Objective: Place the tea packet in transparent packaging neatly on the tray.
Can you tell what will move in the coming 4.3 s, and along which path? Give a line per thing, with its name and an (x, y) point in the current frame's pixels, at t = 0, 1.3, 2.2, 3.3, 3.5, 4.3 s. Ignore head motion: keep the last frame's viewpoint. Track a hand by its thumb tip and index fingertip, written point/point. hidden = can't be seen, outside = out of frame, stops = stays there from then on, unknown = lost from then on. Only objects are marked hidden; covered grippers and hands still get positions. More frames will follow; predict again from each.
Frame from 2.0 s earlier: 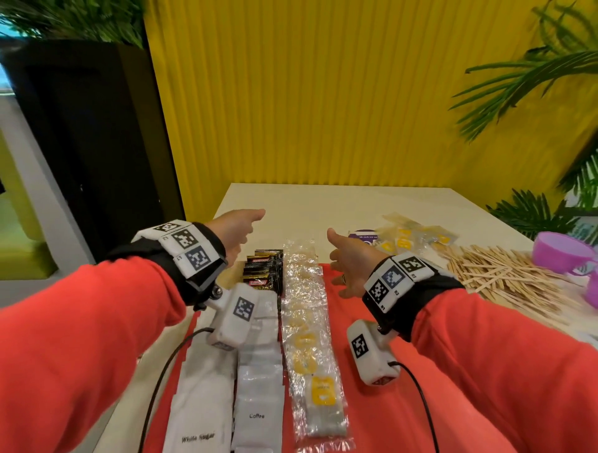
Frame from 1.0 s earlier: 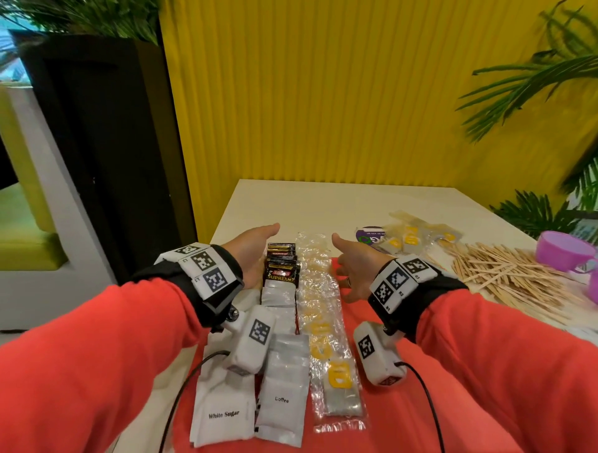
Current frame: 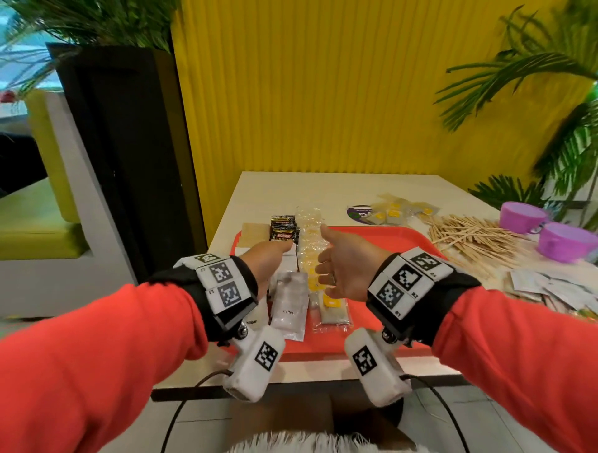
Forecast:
left hand: (296, 245)/(282, 249) (278, 227)/(287, 244) (269, 222)/(250, 237) (285, 212)/(295, 231) (279, 203)/(285, 215) (296, 199)/(280, 211)
right hand: (319, 229)/(316, 265) (303, 227)/(297, 255) (329, 232)/(340, 260) (324, 207)/(329, 232) (327, 204)/(331, 229) (328, 210)/(340, 231)

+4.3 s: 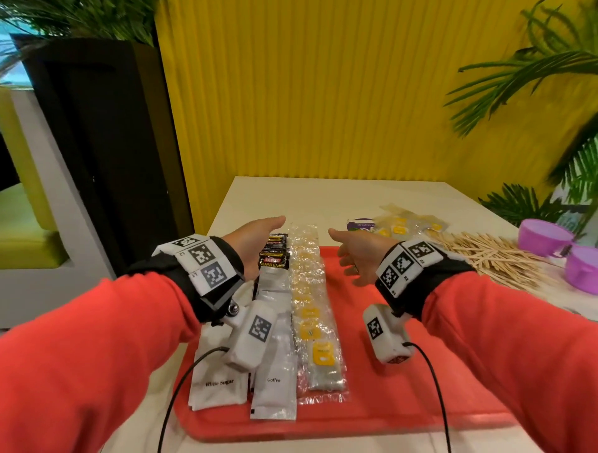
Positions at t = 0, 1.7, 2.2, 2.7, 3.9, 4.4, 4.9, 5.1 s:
bunch of clear tea packets with yellow labels: (400, 224) hidden (403, 222) (439, 200) (465, 188) (491, 183) (493, 183) (486, 184)
right hand: (324, 233)/(338, 254) (463, 181)/(457, 177) (464, 181)/(460, 180) (445, 201)/(449, 199) (454, 187)/(457, 180) (482, 182)/(488, 174) (483, 183)/(488, 177) (476, 184)/(478, 178)

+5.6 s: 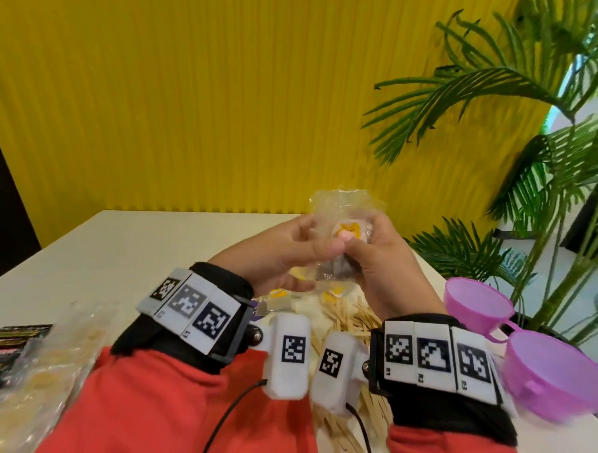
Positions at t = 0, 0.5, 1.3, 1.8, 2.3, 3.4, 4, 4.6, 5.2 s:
bunch of clear tea packets with yellow labels: (340, 232) (307, 219) (197, 195) (195, 200) (192, 198) (201, 203) (188, 198) (176, 188) (188, 195)
left hand: (358, 258)/(355, 228) (326, 262)/(335, 244) (217, 218)/(215, 203) (213, 221)/(213, 212) (211, 218)/(209, 205) (215, 225)/(214, 210) (231, 207)/(227, 201) (205, 206)/(191, 193) (218, 206)/(214, 204)
right hand: (334, 232)/(337, 212) (300, 231)/(296, 209) (273, 275)/(310, 256) (270, 314)/(291, 291) (279, 292)/(283, 279) (279, 222)/(280, 229) (214, 198)/(193, 199) (272, 323)/(252, 293) (236, 200)/(242, 201)

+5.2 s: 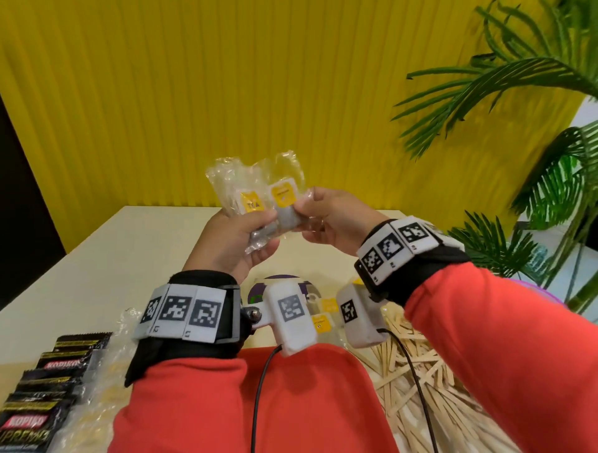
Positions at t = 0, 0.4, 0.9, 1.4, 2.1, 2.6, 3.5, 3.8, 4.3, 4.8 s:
bunch of clear tea packets with yellow labels: (245, 198) (257, 208) (236, 190) (245, 194) (277, 221) (262, 208) (273, 215) (270, 211) stops
left hand: (275, 209)/(270, 207) (284, 232)/(279, 218) (271, 211)/(269, 208) (274, 216)/(253, 188) (317, 260)/(310, 231) (284, 233)/(290, 220) (305, 196)/(304, 211) (292, 234)/(285, 214) (287, 232)/(279, 214) (283, 230)/(276, 214)
right hand: (290, 203)/(298, 204) (284, 215)/(289, 218) (320, 338)/(309, 297) (314, 312)/(317, 307) (288, 226)/(296, 222) (337, 330)/(327, 290) (289, 236)/(294, 198) (304, 224)/(313, 215) (365, 318)/(355, 289) (339, 229)/(345, 230)

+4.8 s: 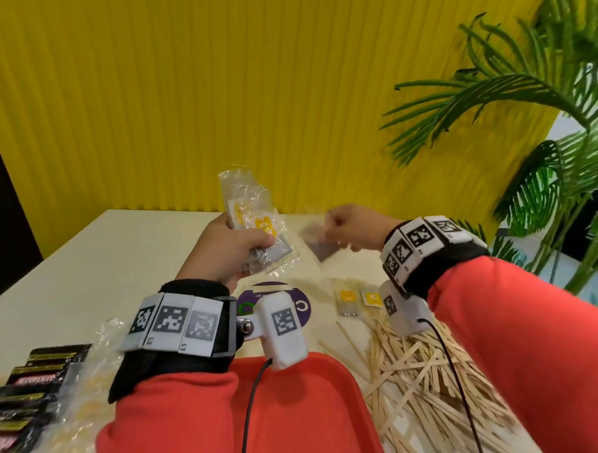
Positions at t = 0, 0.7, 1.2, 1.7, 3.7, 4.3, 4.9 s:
bunch of clear tea packets with yellow labels: (256, 219) (262, 216) (260, 218) (261, 220) (239, 221) (233, 214) (239, 218)
clear tea packet with yellow label: (348, 298) (348, 298) (348, 298) (346, 298) (286, 207) hidden hidden
left hand: (273, 237)/(266, 221) (297, 232)/(294, 210) (279, 230)/(280, 210) (279, 233)/(280, 213) (259, 235)/(254, 217) (255, 230)/(247, 219) (261, 232)/(253, 217)
right hand: (329, 236)/(334, 238) (297, 196)/(277, 206) (372, 284)/(339, 271) (358, 290)/(342, 282) (297, 215)/(301, 210) (270, 254)/(287, 266) (293, 295)/(294, 284)

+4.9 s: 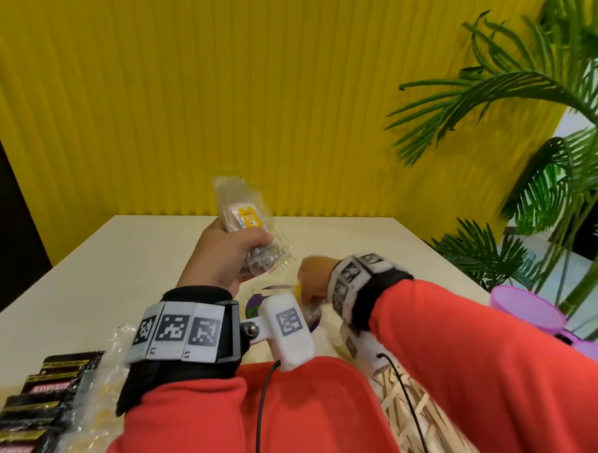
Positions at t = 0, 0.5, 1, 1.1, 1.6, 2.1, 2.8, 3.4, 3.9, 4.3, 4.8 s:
bunch of clear tea packets with yellow labels: (249, 222) (270, 226) (269, 224) (267, 224) (262, 222) (260, 223) (267, 222) (341, 183) (320, 434) outside outside
clear tea packet with yellow label: hidden (391, 310) (385, 308) (372, 299) (321, 301) (313, 297) (341, 208) hidden hidden hidden hidden
left hand: (271, 236)/(263, 221) (303, 235)/(294, 219) (289, 235)/(281, 221) (288, 234)/(281, 222) (284, 233)/(277, 223) (283, 233)/(274, 223) (289, 231)/(281, 217) (411, 225)/(396, 191) outside outside unknown
right hand: (303, 298)/(304, 287) (274, 228)/(276, 204) (333, 276)/(364, 294) (325, 273)/(352, 286) (312, 291)/(317, 278) (320, 315)/(299, 282) (346, 188)/(339, 204) (343, 168)/(323, 206) (308, 438)/(312, 419) outside outside

